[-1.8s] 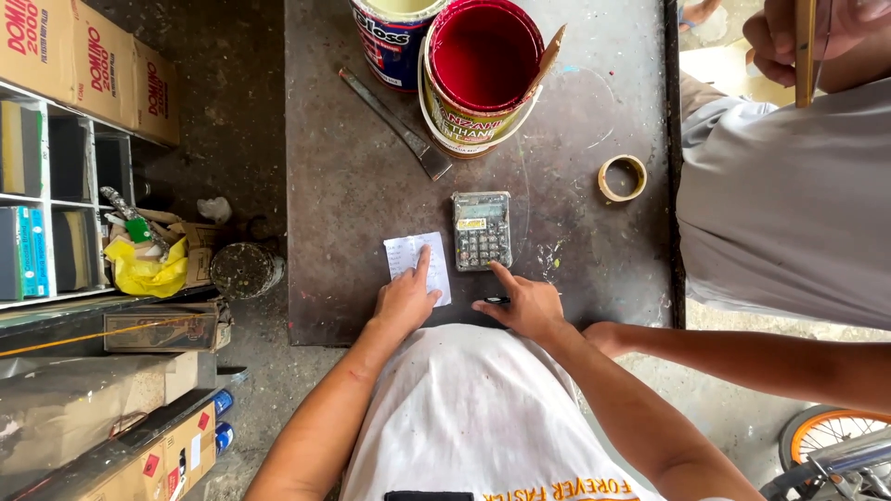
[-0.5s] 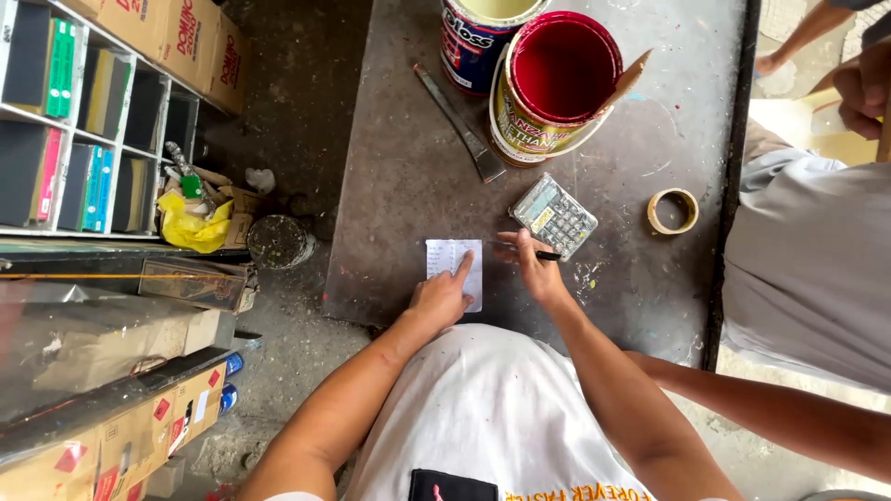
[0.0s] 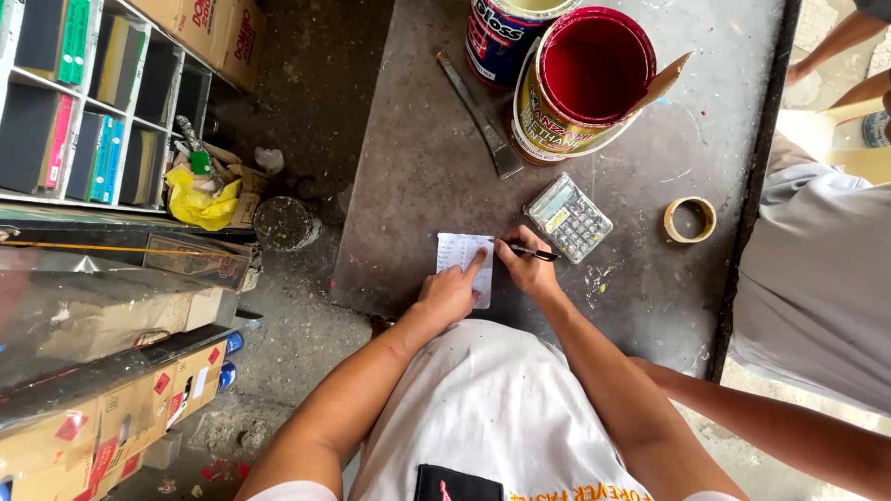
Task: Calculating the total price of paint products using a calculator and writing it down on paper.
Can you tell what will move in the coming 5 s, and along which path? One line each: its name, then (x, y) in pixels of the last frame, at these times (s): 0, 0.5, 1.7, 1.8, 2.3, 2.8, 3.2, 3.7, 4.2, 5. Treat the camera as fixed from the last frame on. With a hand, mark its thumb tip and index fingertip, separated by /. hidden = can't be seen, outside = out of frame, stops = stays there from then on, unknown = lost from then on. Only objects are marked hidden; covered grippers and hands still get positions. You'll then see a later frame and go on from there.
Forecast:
black pen: (526, 252) (523, 253) (528, 251) (529, 253) (533, 278) (532, 297) (530, 298) (530, 293) (548, 287) (532, 266)
right hand: (496, 245)/(500, 241) (495, 245)/(497, 244) (500, 243)/(503, 244) (501, 243)/(504, 244) (513, 254)/(509, 244) (515, 282)/(523, 264) (513, 280)/(522, 264) (514, 281)/(521, 264) (525, 265)/(524, 257) (500, 254)/(504, 252)

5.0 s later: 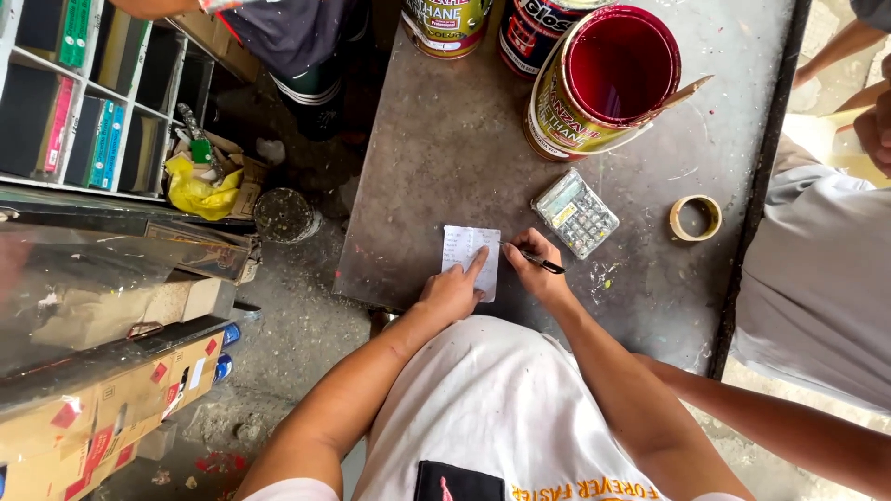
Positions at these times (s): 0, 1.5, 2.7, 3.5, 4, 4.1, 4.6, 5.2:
black pen: (537, 260) (601, 237) (540, 286) (543, 282) (563, 276) (563, 279) (543, 275) (558, 276)
right hand: (506, 247)/(510, 246) (562, 224)/(598, 193) (530, 287)/(541, 255) (537, 284)/(549, 256) (549, 270)/(548, 295) (556, 277)/(550, 276) (524, 276)/(551, 247) (538, 280)/(565, 252)

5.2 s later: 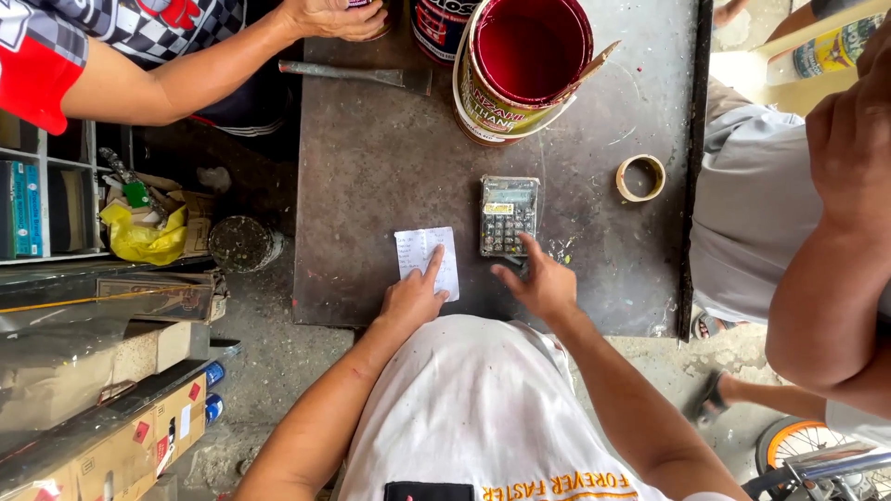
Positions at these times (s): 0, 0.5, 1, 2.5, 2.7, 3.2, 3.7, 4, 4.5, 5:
black pen: (515, 262) (525, 261) (520, 271) (495, 247) (491, 243) (488, 245) (516, 275) (507, 282) (513, 262) (515, 272)
right hand: (496, 270)/(519, 236) (501, 266)/(530, 227) (497, 277)/(523, 239) (473, 233)/(465, 230) (459, 239)/(463, 232) (459, 242)/(461, 236) (504, 253)/(500, 242) (478, 270)/(494, 249) (483, 252)/(505, 231) (485, 267)/(505, 248)

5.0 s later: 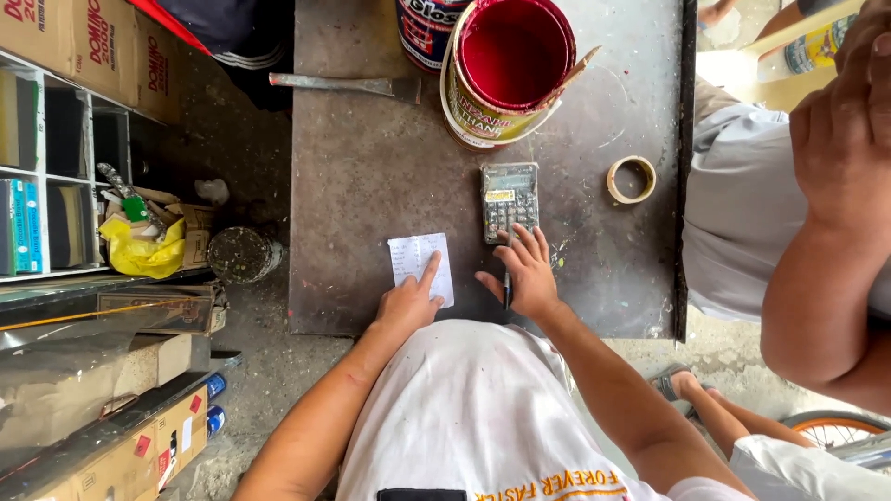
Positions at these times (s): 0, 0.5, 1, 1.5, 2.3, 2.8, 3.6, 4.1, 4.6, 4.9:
black pen: (508, 278) (537, 253) (518, 272) (527, 272) (501, 276) (483, 258) stops
right hand: (478, 275)/(497, 255) (499, 255)/(529, 230) (481, 272)/(510, 245) (492, 266)/(518, 247) (486, 251)/(470, 248) (452, 249)/(456, 247) stops

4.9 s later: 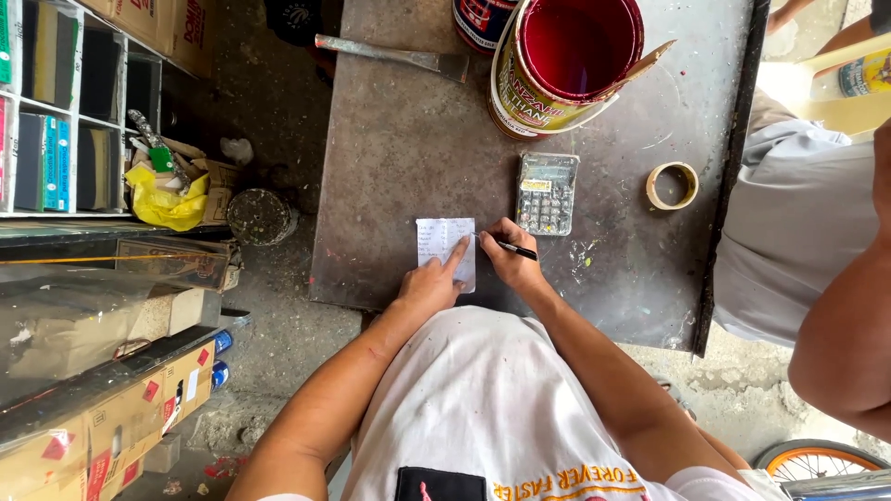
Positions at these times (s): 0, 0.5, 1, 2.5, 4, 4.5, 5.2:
black pen: (510, 246) (512, 245) (517, 255) (514, 250) (493, 284) stops
left hand: (463, 283)/(465, 238) (463, 283)/(465, 239) (463, 285)/(465, 245) (463, 284)/(464, 244) (429, 255)/(411, 229) (430, 252)/(419, 250) (428, 250)/(418, 250)
right hand: (485, 235)/(486, 237) (487, 234)/(488, 235) (489, 243)/(487, 237) (484, 238)/(487, 238) (467, 282)/(466, 263) stops

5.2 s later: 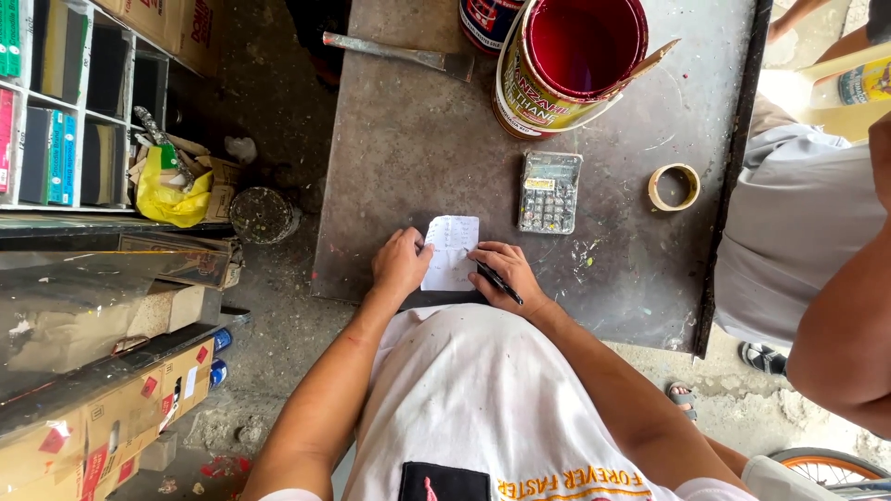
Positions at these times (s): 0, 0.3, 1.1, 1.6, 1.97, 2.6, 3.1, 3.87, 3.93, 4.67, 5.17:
black pen: (496, 280) (496, 280) (501, 272) (559, 244) (565, 254) (581, 271) (582, 271) (578, 271) (579, 271) (583, 273) (532, 260)
small white paper slip with handwriting: (450, 253) (450, 253) (450, 254) (450, 252) (451, 246) (444, 232) stops
left hand: (430, 247)/(421, 248) (429, 247)/(421, 248) (433, 250)/(421, 249) (433, 248)/(421, 248) (432, 243)/(421, 244) (427, 234)/(420, 230) (425, 230)/(420, 229) (430, 256)/(425, 237) (431, 256)/(428, 238) (433, 255)/(430, 238) (441, 261)/(431, 238)
right hand: (470, 275)/(471, 259) (470, 273)/(471, 259) (479, 263)/(476, 254) (544, 229)/(523, 244) (553, 235)/(529, 243) (468, 285)/(454, 280) (471, 282)/(451, 285) (469, 289)/(454, 281) (477, 286)/(457, 281) (518, 254)/(482, 269) (503, 243)/(497, 238)

